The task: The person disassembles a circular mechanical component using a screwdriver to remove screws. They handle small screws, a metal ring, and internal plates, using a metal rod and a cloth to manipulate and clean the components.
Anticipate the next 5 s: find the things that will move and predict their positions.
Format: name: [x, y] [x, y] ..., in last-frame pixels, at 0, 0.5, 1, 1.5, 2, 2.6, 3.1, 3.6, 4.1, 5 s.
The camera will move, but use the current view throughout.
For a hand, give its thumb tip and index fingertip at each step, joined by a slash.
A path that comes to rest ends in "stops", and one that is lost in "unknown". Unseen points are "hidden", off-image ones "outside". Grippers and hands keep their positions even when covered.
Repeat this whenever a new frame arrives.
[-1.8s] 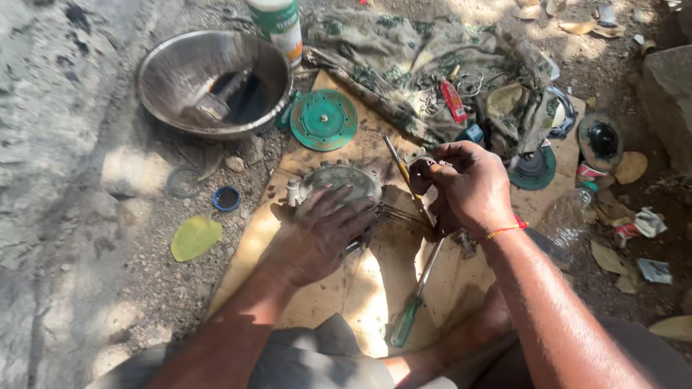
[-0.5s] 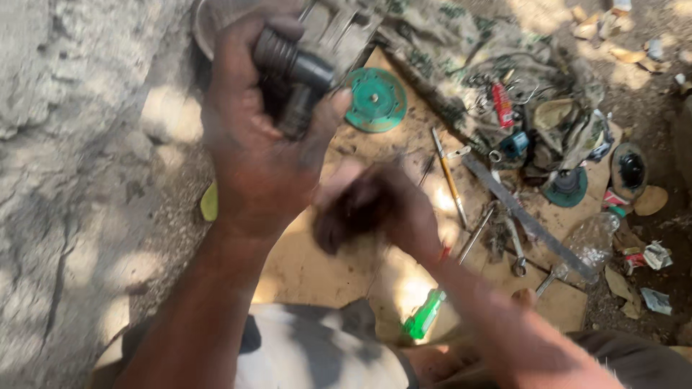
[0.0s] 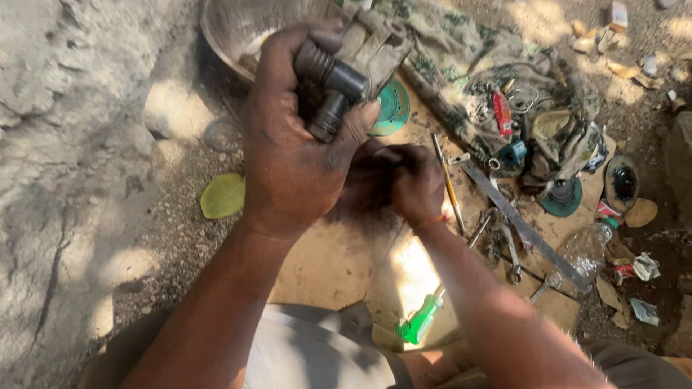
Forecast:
round metal housing with black elbow fitting: [351, 67] [368, 92] [369, 165] [376, 180] [373, 177] [375, 177] [377, 173] [369, 178] [373, 181] [380, 184]
dark brown rag: [368, 184] [368, 188] [394, 231] [345, 299] [359, 283] stops
green-handled screwdriver: [443, 283] [443, 283] [443, 283] [443, 283] [431, 292] [514, 159] [611, 142] [477, 184] [472, 178] [472, 178]
thin yellow-grip screwdriver: [449, 185] [449, 185] [449, 185] [449, 185] [449, 185] [449, 185] [449, 185] [449, 185] [467, 144] [446, 180]
left hand: [376, 108]/[331, 53] [377, 117]/[338, 71] [357, 145]/[340, 122] [354, 148]/[345, 137] [362, 142]/[352, 130] [358, 145]/[351, 131] [357, 141]/[349, 128] [352, 147]/[344, 135] [359, 151]/[350, 136] [371, 155]/[361, 143]
right hand: [397, 164]/[388, 155] [375, 190]/[374, 184] [386, 261]/[376, 248] [355, 301]/[342, 288] [436, 262]/[439, 261] [496, 185]/[486, 178] [554, 149]/[561, 135] [473, 201]/[481, 189] [457, 164]/[462, 164] [408, 189]/[412, 184]

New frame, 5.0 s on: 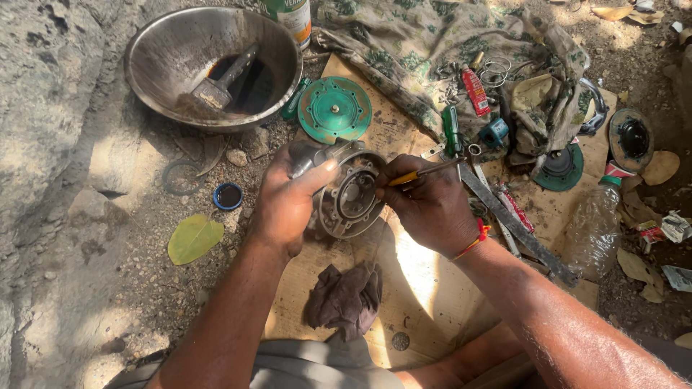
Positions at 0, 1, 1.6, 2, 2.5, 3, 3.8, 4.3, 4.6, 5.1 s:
round metal housing with black elbow fitting: [348, 191] [342, 194] [345, 192] [345, 186] [339, 193] [339, 189] [336, 184] [335, 199] stops
thin yellow-grip screwdriver: [409, 177] [404, 168] [418, 166] [421, 156] [421, 166] [428, 159] [415, 160] [432, 143] [419, 157] [412, 172]
left hand: [332, 164]/[321, 153] [326, 166]/[320, 152] [324, 161]/[315, 143] [324, 156]/[316, 140] [310, 158]/[302, 149] [305, 155]/[301, 148] [302, 153]/[294, 147] [297, 154]/[309, 153] [302, 157]/[307, 158] [308, 158]/[307, 157]
right hand: [379, 191]/[382, 185] [371, 183]/[382, 179] [390, 181]/[391, 170] [389, 176]/[392, 165] [381, 183]/[384, 176] [388, 170]/[389, 165] [377, 170]/[369, 167] [392, 156]/[385, 154] [382, 164]/[378, 162] [374, 181]/[367, 174]

